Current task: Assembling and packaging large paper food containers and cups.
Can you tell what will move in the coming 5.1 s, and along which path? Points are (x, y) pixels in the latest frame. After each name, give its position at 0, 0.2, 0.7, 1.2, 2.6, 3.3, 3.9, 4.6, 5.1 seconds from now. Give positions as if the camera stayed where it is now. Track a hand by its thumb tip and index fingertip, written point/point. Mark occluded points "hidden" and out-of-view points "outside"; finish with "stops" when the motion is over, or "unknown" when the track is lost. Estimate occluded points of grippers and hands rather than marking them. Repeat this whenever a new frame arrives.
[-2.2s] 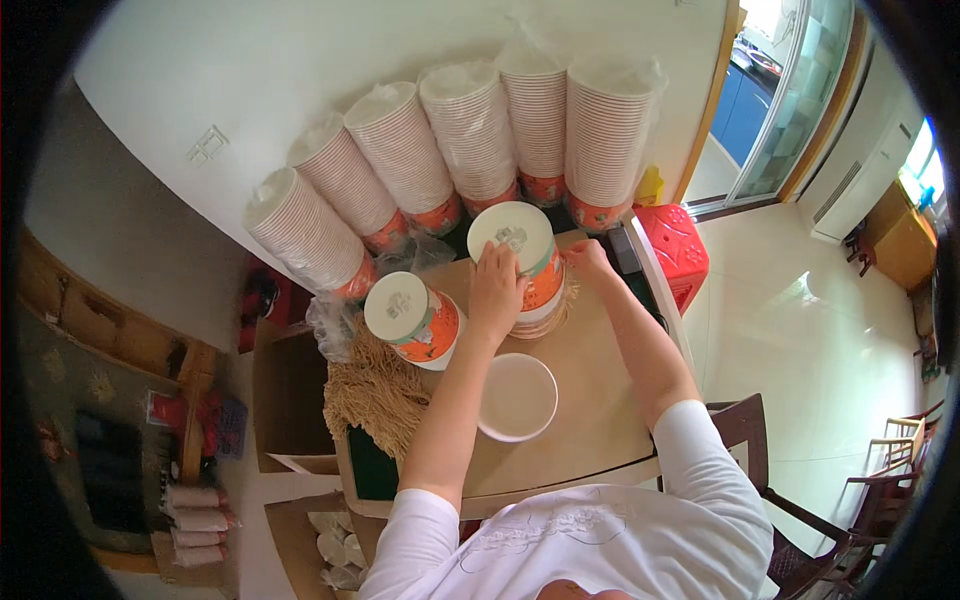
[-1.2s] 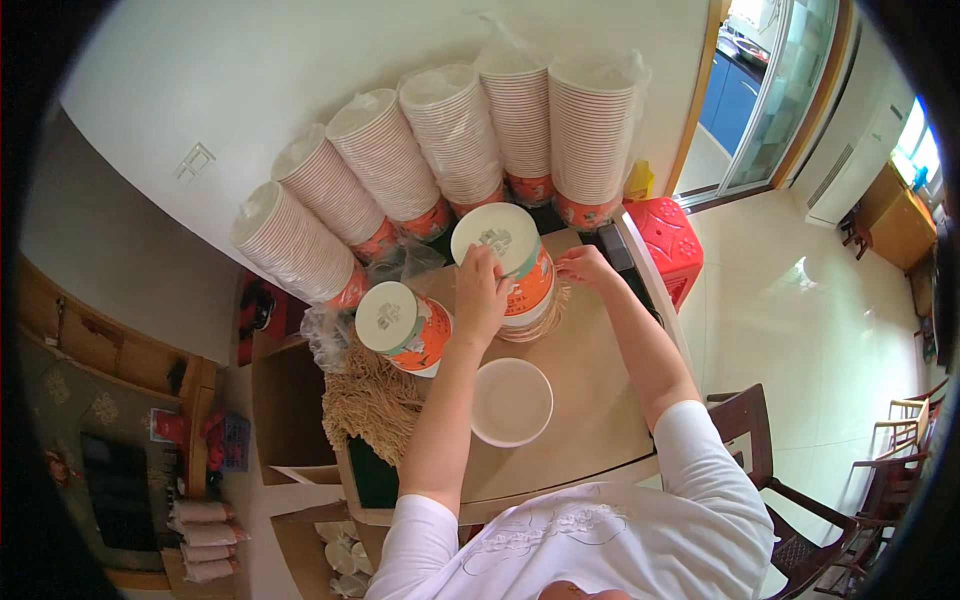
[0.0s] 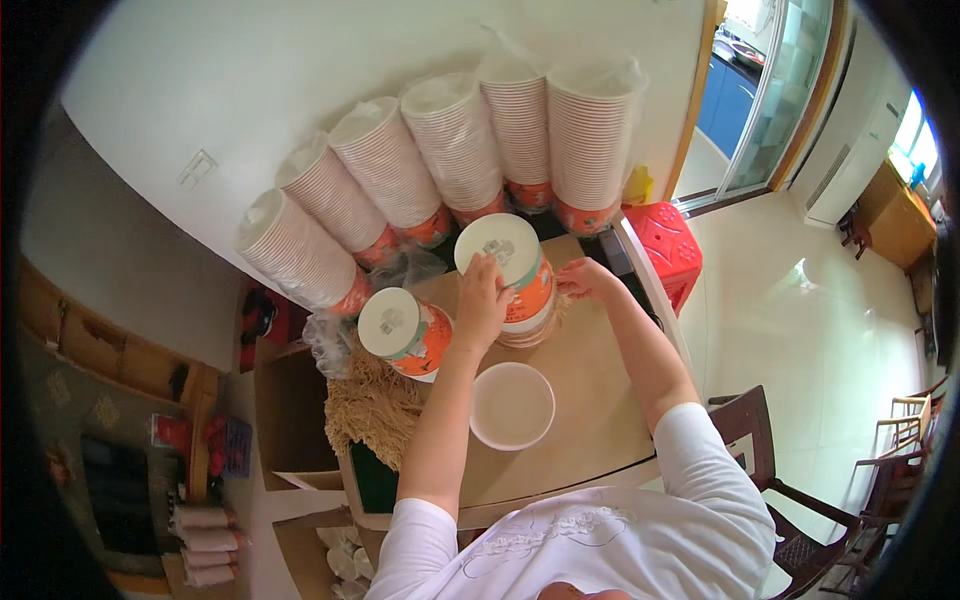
left hand: (508, 291)/(495, 259) (507, 292)/(494, 260) (508, 291)/(502, 273) (515, 282)/(512, 280) (515, 282)/(515, 282) (518, 281)/(516, 276) (455, 427)/(454, 422) (467, 440)/(465, 436) (415, 430)/(410, 431)
right hand: (556, 274)/(556, 278) (555, 277)/(557, 279) (556, 277)/(560, 277) (555, 275)/(560, 277) (559, 275)/(559, 270) (561, 275)/(557, 267) (542, 264)/(532, 255) (482, 262)/(474, 246) (536, 386)/(525, 383)

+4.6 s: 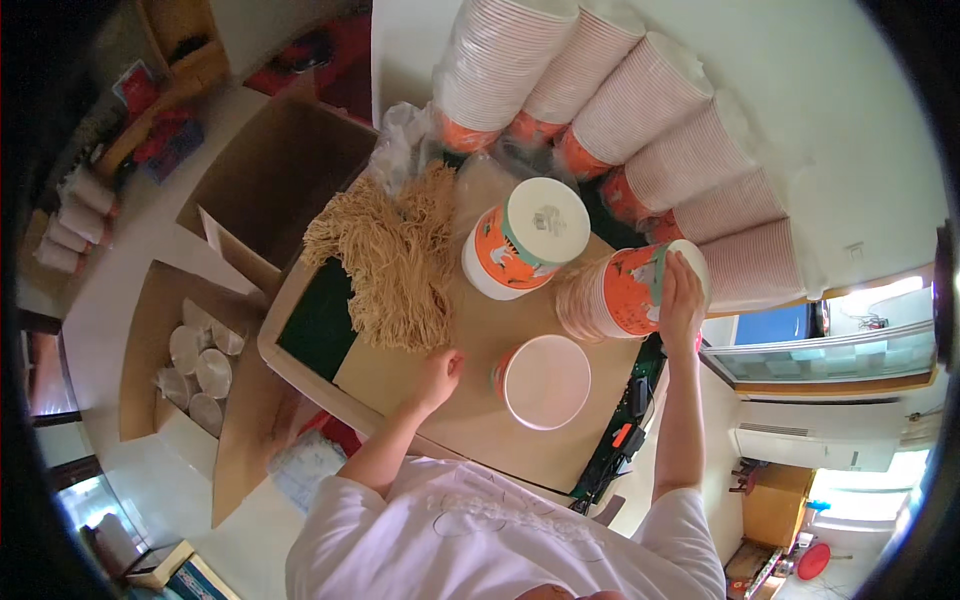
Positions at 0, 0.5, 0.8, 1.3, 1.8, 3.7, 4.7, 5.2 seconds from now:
piece of tan twine: hidden hidden (383, 302) (478, 432) (520, 424) (523, 441) stops
left hand: (460, 364)/(462, 359) (413, 308)/(406, 303) (392, 294)/(387, 297) (479, 444)/(480, 439) (479, 450)/(475, 445) (521, 445)/(523, 441) (525, 428)/(525, 438) (519, 434)/(517, 441)
right hand: (673, 275)/(675, 257) (613, 398)/(612, 390) (597, 425)/(595, 419) (504, 420)/(489, 425) (579, 409)/(574, 401) (526, 460)/(532, 430) (534, 436)/(535, 432) (532, 444)/(533, 440)

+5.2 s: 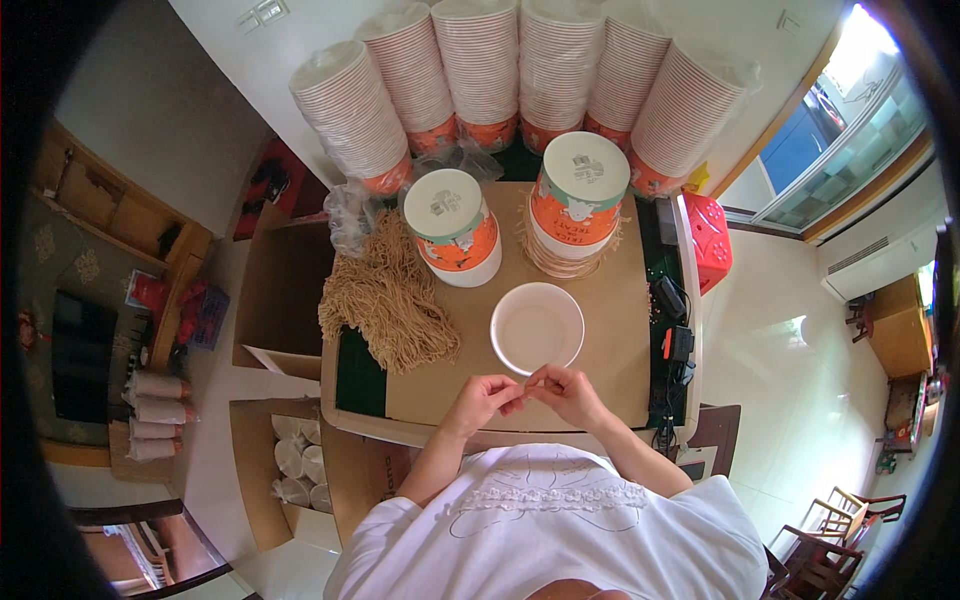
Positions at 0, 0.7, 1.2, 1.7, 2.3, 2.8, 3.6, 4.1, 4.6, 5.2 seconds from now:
open paper bucket with white interior: (537, 328) (537, 328) (537, 328) (537, 328) (543, 331) (539, 334) (555, 385) stops
piece of tan twine: (525, 390) (523, 386) (528, 385) (524, 384) (525, 385) (480, 359) (517, 334) (539, 326) (532, 330) (535, 336)
left hand: (519, 388)/(524, 395) (521, 378)/(523, 385) (482, 330)/(482, 327) (487, 335)/(487, 324) (491, 334)/(493, 330) (471, 338)/(475, 336) (514, 338)/(514, 333) (529, 343)/(532, 344) stops
right hand: (533, 391)/(534, 388) (531, 381)/(531, 377) (504, 329)/(509, 325) (501, 331)/(506, 327) (504, 334)/(509, 328) (490, 368)/(480, 360) (521, 338)/(524, 336) (540, 305)/(541, 311) (528, 313)/(541, 328) (542, 326)/(545, 328)

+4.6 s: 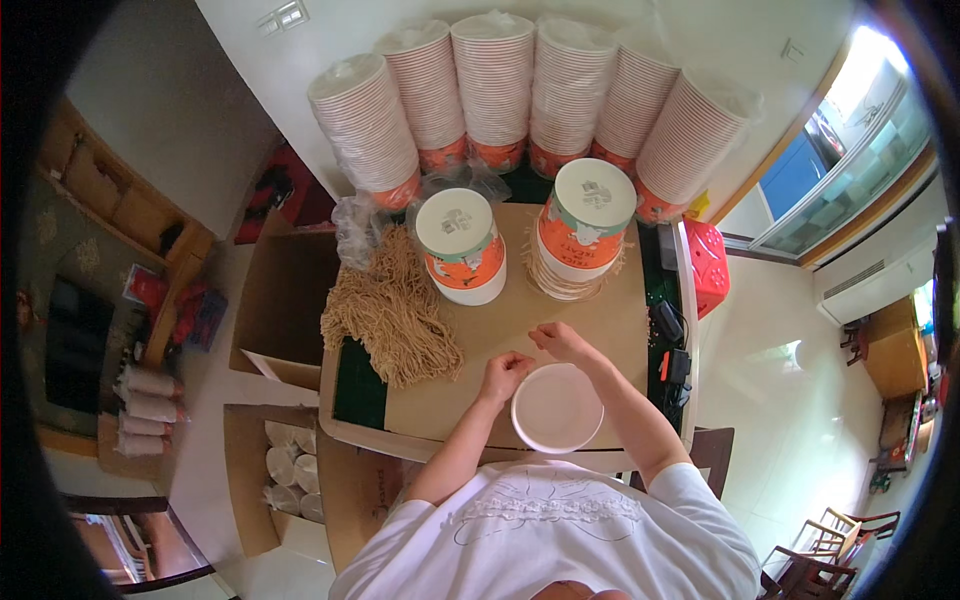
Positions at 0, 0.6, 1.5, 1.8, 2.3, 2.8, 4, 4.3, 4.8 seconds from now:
piece of tan twine: (533, 349) (535, 355) (524, 374) (523, 377) (525, 375) (524, 373) (524, 371) (520, 372) (517, 376)
left hand: (530, 362)/(531, 362) (527, 360)/(525, 364) (525, 379)/(526, 381) (515, 369)/(519, 375) (520, 372)/(523, 378) (519, 373)/(523, 373) (521, 372)/(522, 368) (518, 372)/(519, 370) (507, 370)/(510, 369)
right hand: (530, 333)/(541, 348) (542, 346)/(546, 349) (533, 374)/(533, 372) (534, 379)/(535, 376) (536, 376)/(539, 373) (540, 375)/(536, 369) (534, 373)/(534, 371) (528, 378)/(532, 371) (526, 381)/(532, 372)

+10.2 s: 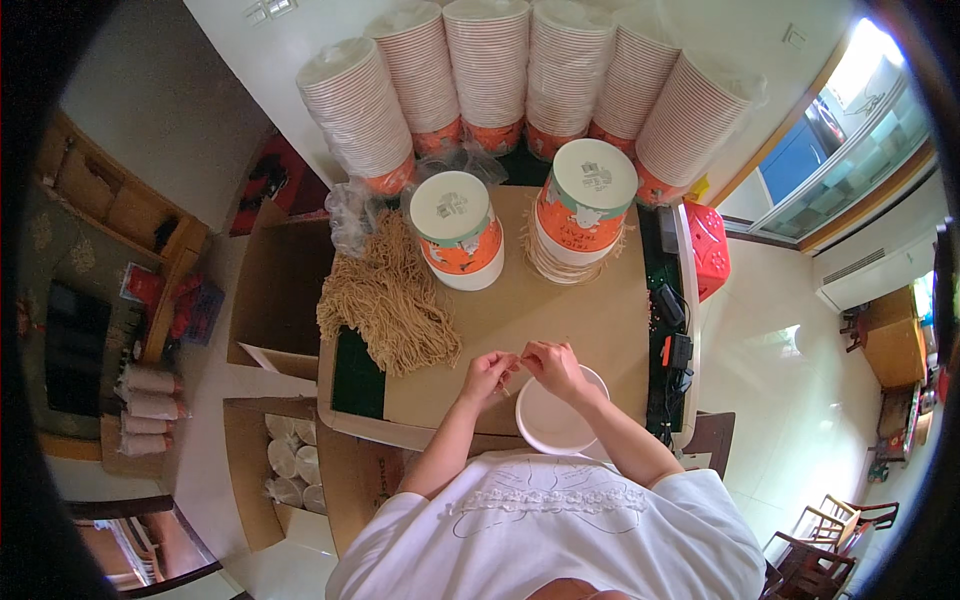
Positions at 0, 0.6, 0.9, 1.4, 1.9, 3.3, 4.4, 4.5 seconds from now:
piece of tan twine: (518, 360) (520, 357) (520, 356) (526, 347) (528, 343) (491, 353) stops
left hand: (511, 356)/(516, 360) (516, 358)/(520, 359) (518, 355)/(520, 353) (525, 341)/(525, 340) (526, 339)/(527, 338) (531, 350)/(532, 351) (536, 356)/(538, 360) (535, 356)/(537, 359)
right hand: (527, 362)/(530, 360) (529, 359)/(533, 361) (531, 360)/(534, 361) (533, 341)/(536, 347) (535, 337)/(538, 344) (540, 357)/(542, 365) (546, 368)/(547, 370) (545, 363)/(545, 365)

